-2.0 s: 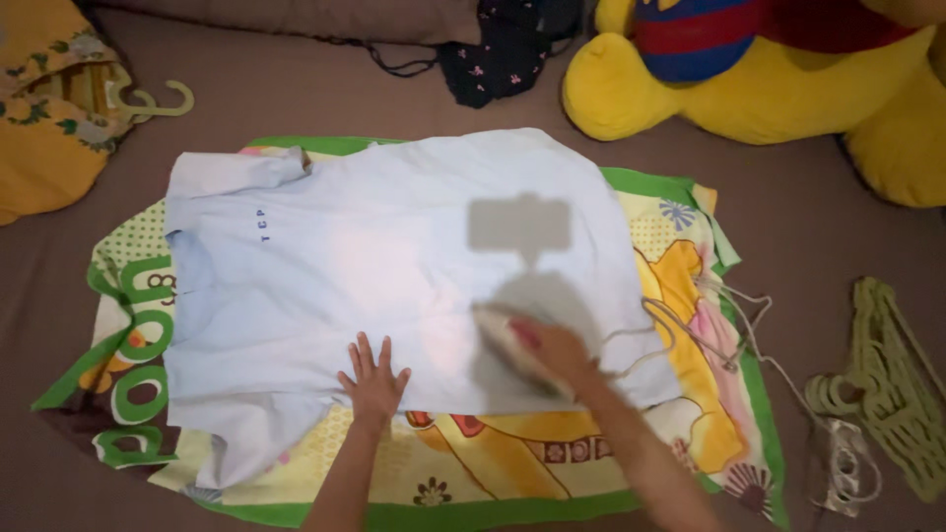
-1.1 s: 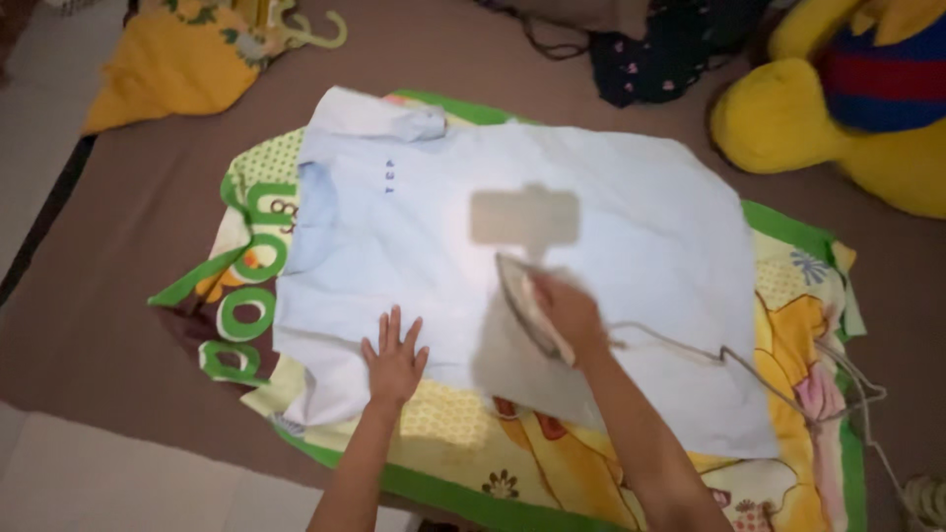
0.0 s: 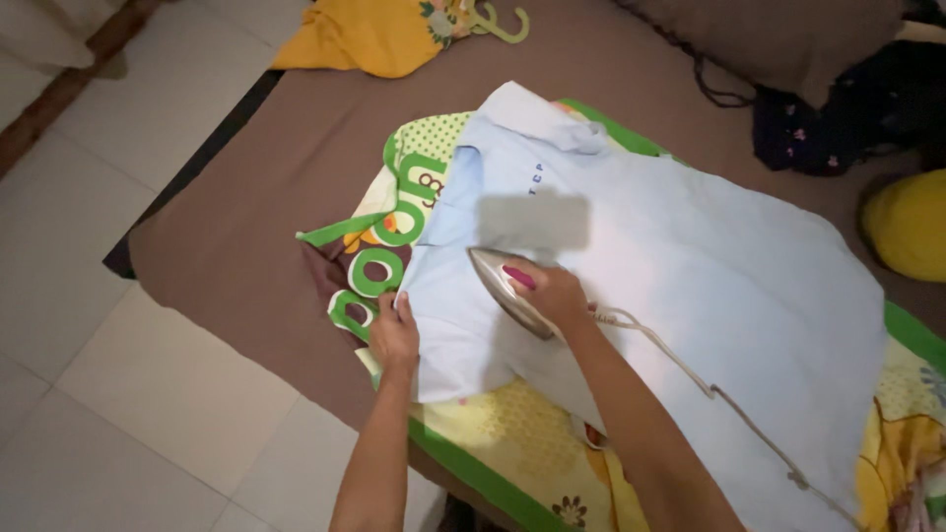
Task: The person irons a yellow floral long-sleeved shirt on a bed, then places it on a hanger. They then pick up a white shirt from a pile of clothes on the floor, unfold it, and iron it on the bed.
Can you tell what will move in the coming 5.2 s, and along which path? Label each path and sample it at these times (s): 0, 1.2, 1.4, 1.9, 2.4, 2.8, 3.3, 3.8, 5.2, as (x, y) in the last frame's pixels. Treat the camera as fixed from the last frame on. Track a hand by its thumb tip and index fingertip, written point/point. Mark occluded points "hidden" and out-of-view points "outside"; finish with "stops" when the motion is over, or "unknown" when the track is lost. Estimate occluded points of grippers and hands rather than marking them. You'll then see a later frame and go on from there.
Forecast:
white and magenta clothes iron: (519, 290) (470, 314) (460, 293) (535, 328) (564, 368) (584, 354) (702, 371) (760, 430) (757, 429)
left hand: (404, 297)/(397, 301) (396, 319)/(391, 330) (394, 317)/(391, 328) (395, 314)/(387, 324) (473, 331)/(468, 301) (468, 330)/(463, 300) (569, 343)/(560, 303) (586, 371)/(577, 333) (659, 379)/(651, 341)
right hand: (512, 283)/(511, 262) (464, 321)/(454, 303) (453, 293)/(448, 273) (532, 324)/(529, 305) (560, 363)/(559, 341) (579, 346)/(584, 330) (706, 358)/(715, 347) (767, 420)/(776, 412) (759, 424)/(756, 407)

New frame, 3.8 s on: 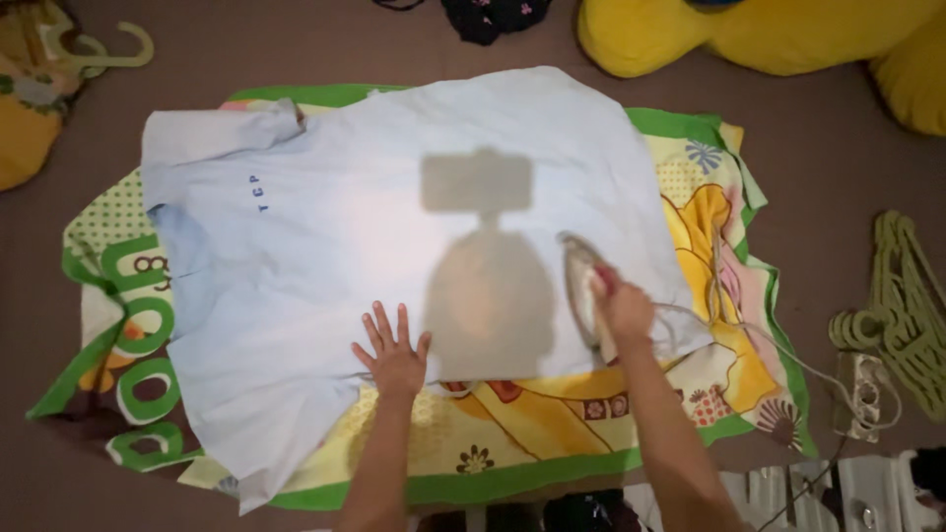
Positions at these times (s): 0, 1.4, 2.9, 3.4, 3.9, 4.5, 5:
white and magenta clothes iron: (594, 293) (576, 301) (540, 260) (500, 271) (446, 255) (349, 272) (302, 273)
left hand: (427, 336)/(401, 307) (491, 303)/(466, 274) (458, 290)/(435, 268) (420, 302)/(395, 282) (349, 305)/(321, 290) (248, 289)/(238, 285) (241, 298)/(234, 305)
right hand: (593, 282)/(600, 268) (573, 298)/(568, 281) (537, 264)/(532, 247) (497, 278)/(489, 259) (441, 259)/(440, 245) (342, 277)/(335, 259) (293, 279)/(291, 258)

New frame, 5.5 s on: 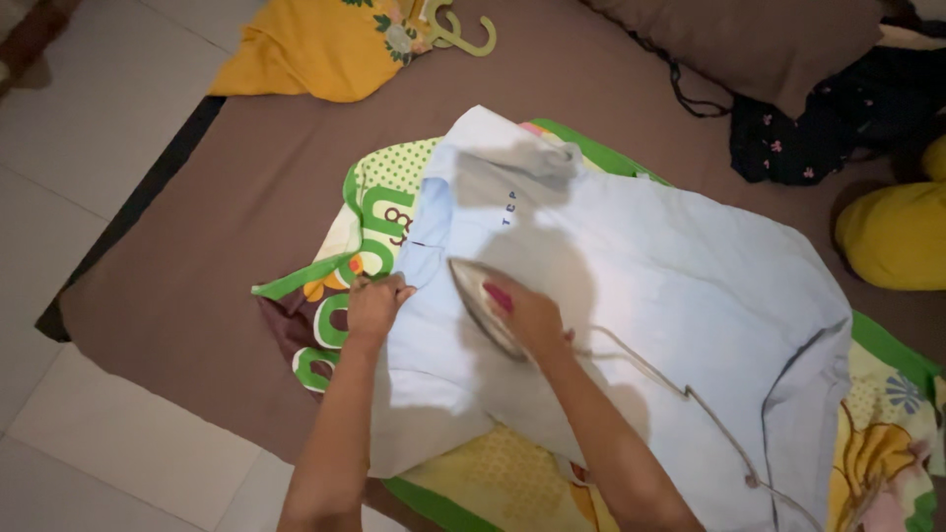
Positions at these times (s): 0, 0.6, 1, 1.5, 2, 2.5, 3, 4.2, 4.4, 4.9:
white and magenta clothes iron: (495, 304) (490, 299) (517, 258) (582, 326) (639, 379) (710, 432) (791, 437) (841, 454) (840, 455) (846, 463)
left hand: (415, 293)/(399, 294) (417, 294)/(406, 296) (413, 295)/(403, 296) (486, 335)/(487, 307) (550, 364)/(552, 333) (620, 401)/(624, 364) (626, 402)/(632, 359) (626, 421)/(630, 382) (630, 433)/(637, 400) (634, 485)/(647, 449)
right hand: (488, 302)/(493, 283) (483, 295)/(489, 274) (514, 252)/(520, 233) (589, 322)/(592, 304) (653, 374)/(661, 360) (730, 425)/(738, 413) (818, 439)/(821, 433) (869, 452)/(886, 435) (870, 461)/(895, 447) (866, 478)/(897, 462)

